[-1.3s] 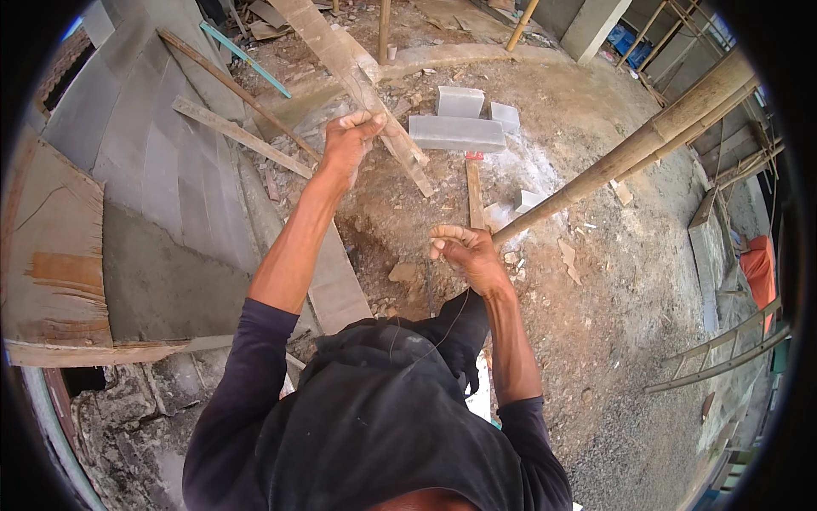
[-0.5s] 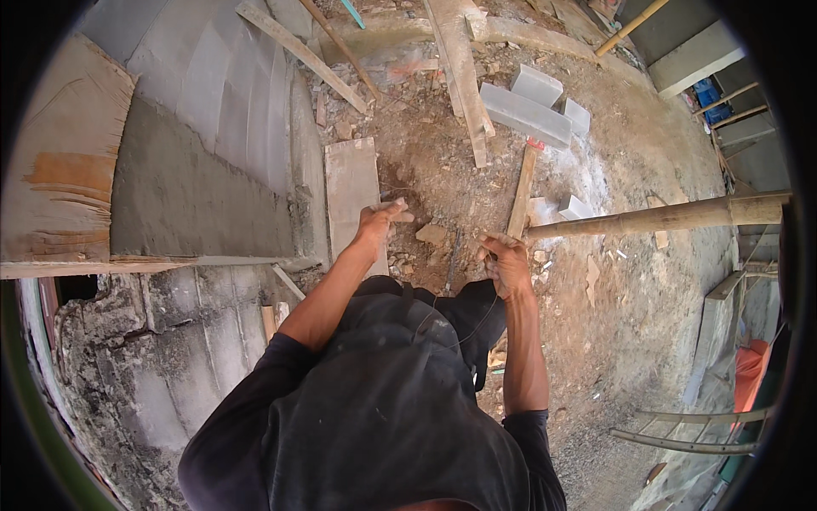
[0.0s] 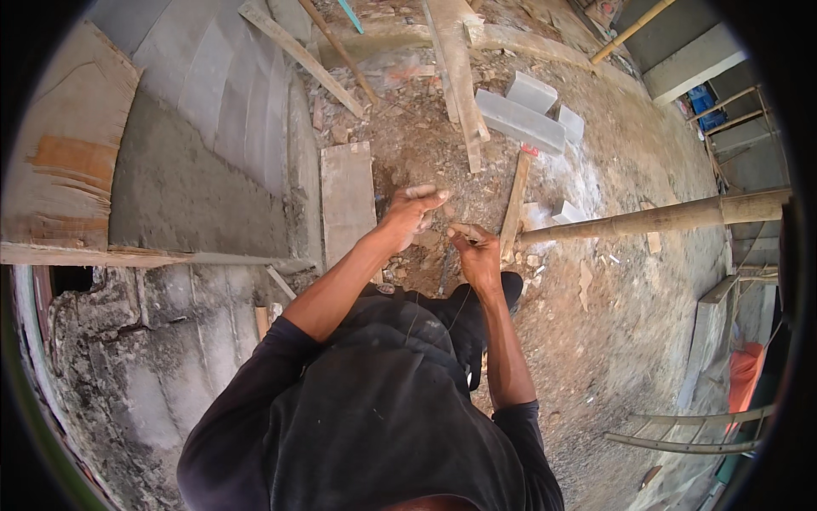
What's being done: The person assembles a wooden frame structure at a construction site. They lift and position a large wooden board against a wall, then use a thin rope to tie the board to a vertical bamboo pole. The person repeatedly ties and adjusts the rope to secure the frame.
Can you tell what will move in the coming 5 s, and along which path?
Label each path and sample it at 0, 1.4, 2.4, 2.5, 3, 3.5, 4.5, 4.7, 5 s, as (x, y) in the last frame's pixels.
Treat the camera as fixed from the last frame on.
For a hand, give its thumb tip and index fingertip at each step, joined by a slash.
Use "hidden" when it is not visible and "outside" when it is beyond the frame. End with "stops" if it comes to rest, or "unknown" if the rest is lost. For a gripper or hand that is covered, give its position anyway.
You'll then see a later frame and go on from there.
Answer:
thin tie wire: (449, 236) (507, 148) (498, 170) (500, 171) (508, 181) (510, 178) (490, 182) stops
left hand: (444, 194)/(449, 196) (439, 103)/(442, 103) (478, 138)/(479, 140) (481, 139)/(483, 141) (486, 152)/(493, 152) (432, 119)/(440, 121) (473, 180)/(476, 175) (472, 181)/(476, 176) (467, 185)/(470, 182)
right hand: (451, 233)/(449, 227) (558, 186)/(558, 169) (514, 198)/(518, 193) (513, 197)/(516, 191) (525, 199)/(511, 213) (576, 237)/(560, 242) (501, 197)/(497, 187) (502, 192)/(495, 180) (500, 181)/(494, 176)

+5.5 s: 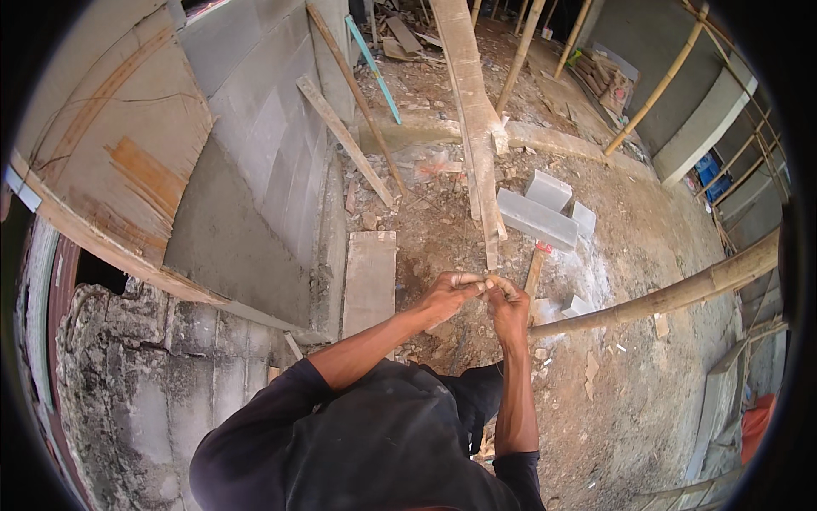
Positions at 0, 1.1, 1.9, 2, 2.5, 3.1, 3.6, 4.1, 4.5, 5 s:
thin tie wire: (486, 281) (449, 270) (523, 306) (548, 318) (636, 362) (686, 401) (694, 393) (717, 384) (730, 376) (741, 356)
left hand: (482, 287)/(488, 284) (444, 269)/(449, 262) (523, 306)/(517, 314) (550, 312)/(548, 321) (638, 362)/(634, 368) (687, 406)/(689, 398) (694, 388)/(691, 393) (719, 383)/(715, 388) (735, 374)/(730, 377) (743, 352)/(739, 358)
right hand: (490, 281)/(487, 278) (460, 278)/(461, 276) (524, 311)/(520, 310) (550, 321)/(547, 317) (637, 367)/(631, 364) (683, 402)/(680, 402) (692, 397)/(691, 396) (719, 386)/(715, 389) (728, 382)/(724, 384) (741, 359)/(738, 360)

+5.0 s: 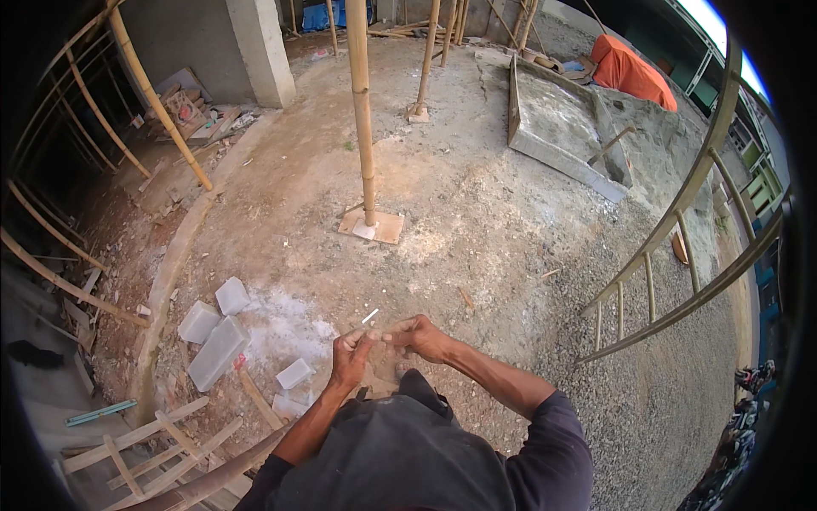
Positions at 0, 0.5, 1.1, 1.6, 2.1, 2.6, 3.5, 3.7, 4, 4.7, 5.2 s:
thin tie wire: (379, 335) (326, 314) (230, 291) (191, 272) (153, 265) (135, 311) (111, 358) (106, 363) (89, 367) (62, 387) hidden
left hand: (372, 332)/(375, 346) (321, 314)/(326, 329) (226, 281)/(238, 290) (189, 268)/(196, 273) (152, 264)/(159, 265) (135, 311)/(137, 310) (109, 359)/(111, 358) (105, 364)/(107, 363) (89, 369)/(93, 368) (80, 413)/(85, 414) unknown
right hand: (384, 340)/(383, 341) (344, 322)/(337, 314) (245, 277)/(241, 276) (199, 264)/(195, 264) (155, 261)/(152, 271) (136, 302)/(134, 309) (112, 355)/(114, 355) (107, 357)/(104, 358) (87, 362)/(86, 361) (47, 361)/(46, 361) unknown

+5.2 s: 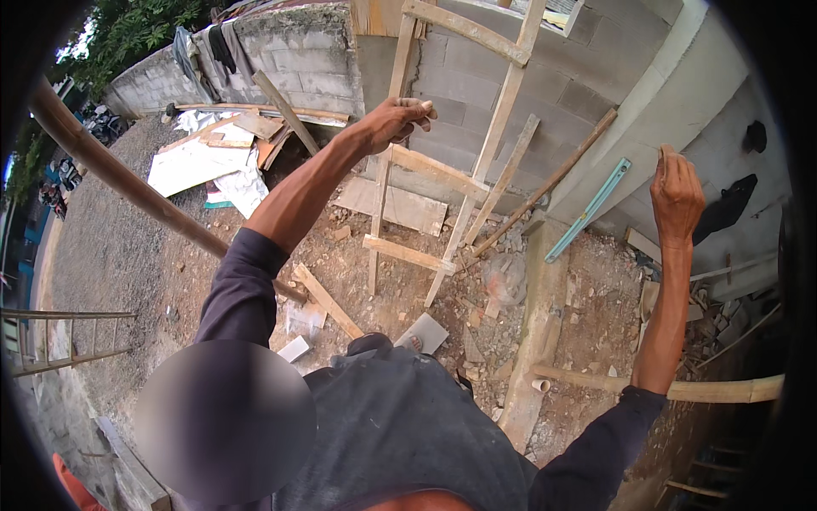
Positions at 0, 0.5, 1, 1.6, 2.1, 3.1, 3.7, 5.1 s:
thin tie wire: (546, 125) (566, 138) (489, 170) (487, 204) (513, 187) (527, 106) (482, 154) (500, 157)
left hand: (430, 108)/(431, 125) (444, 117)/(453, 141) (476, 122)/(494, 133) (483, 172)/(480, 180) (496, 211)/(485, 221) (468, 118)/(475, 131) (497, 119)/(501, 123) (509, 141)/(504, 151)
right hand: (664, 166)/(663, 149) (676, 168)/(683, 155) (496, 215)/(503, 202) (487, 232)/(481, 229) (541, 157)/(530, 163) (577, 85)/(572, 113) (474, 170)/(485, 186) (494, 153)/(486, 157)

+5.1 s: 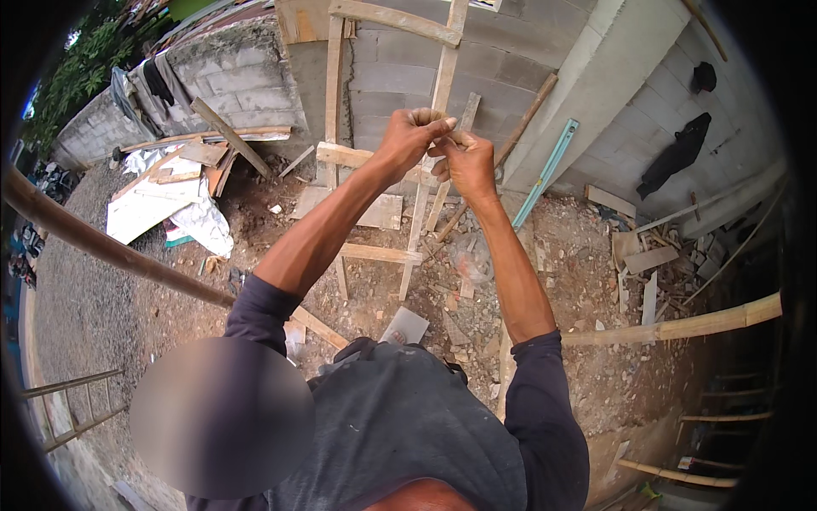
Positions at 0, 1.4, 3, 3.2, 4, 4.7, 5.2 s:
thin tie wire: (446, 138) (451, 140) (403, 101) (385, 109) (402, 138) (455, 128) (495, 140)
left hand: (453, 121)/(449, 131) (452, 123)/(450, 130) (398, 34)/(406, 37) (372, 49)/(383, 52) (380, 80)/(390, 80) (446, 127)/(449, 117) (456, 188)/(456, 195)
right hand: (439, 135)/(432, 140) (458, 133)/(445, 145) (407, 116)/(409, 115) (395, 134)/(400, 133) (405, 173)/(409, 167) (461, 130)/(457, 132) (542, 74)/(533, 78)

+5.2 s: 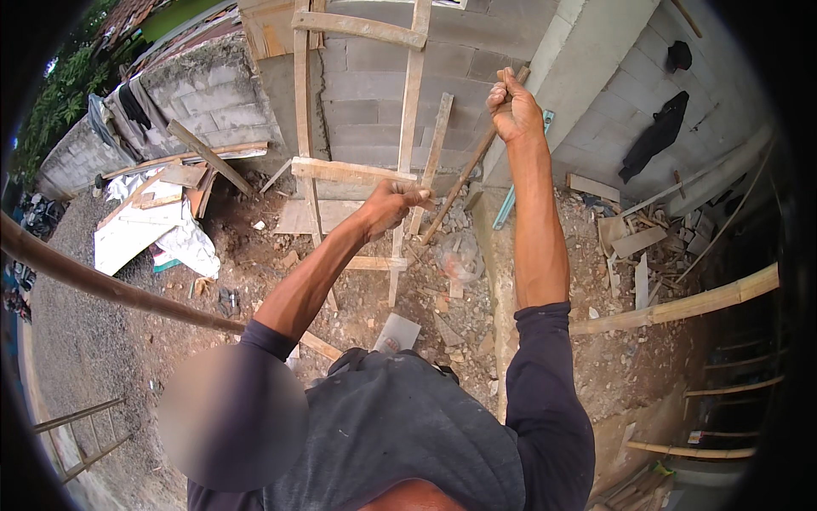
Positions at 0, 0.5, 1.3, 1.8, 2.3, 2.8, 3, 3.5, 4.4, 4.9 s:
thin tie wire: (465, 143) (452, 170) (437, 163) (457, 169) (450, 194) (450, 229) (436, 236) (423, 274) (329, 342) (318, 352)
left hand: (429, 195)/(430, 202) (417, 201)/(417, 213) (427, 173)/(431, 183) (436, 194)/(431, 210) (412, 218)/(411, 232) (403, 251)/(408, 255) (394, 256)/(391, 256) (394, 308)/(387, 299) (318, 357)/(314, 353) (308, 364)/(312, 359)
right hand: (509, 70)/(500, 75) (503, 117)/(489, 112) (445, 137)/(447, 137) (481, 124)/(474, 128) (518, 148)/(510, 147) (528, 192)/(513, 188) (509, 204)/(495, 203) (470, 247)/(469, 239) (346, 337)/(345, 334) (329, 333)/(331, 325)

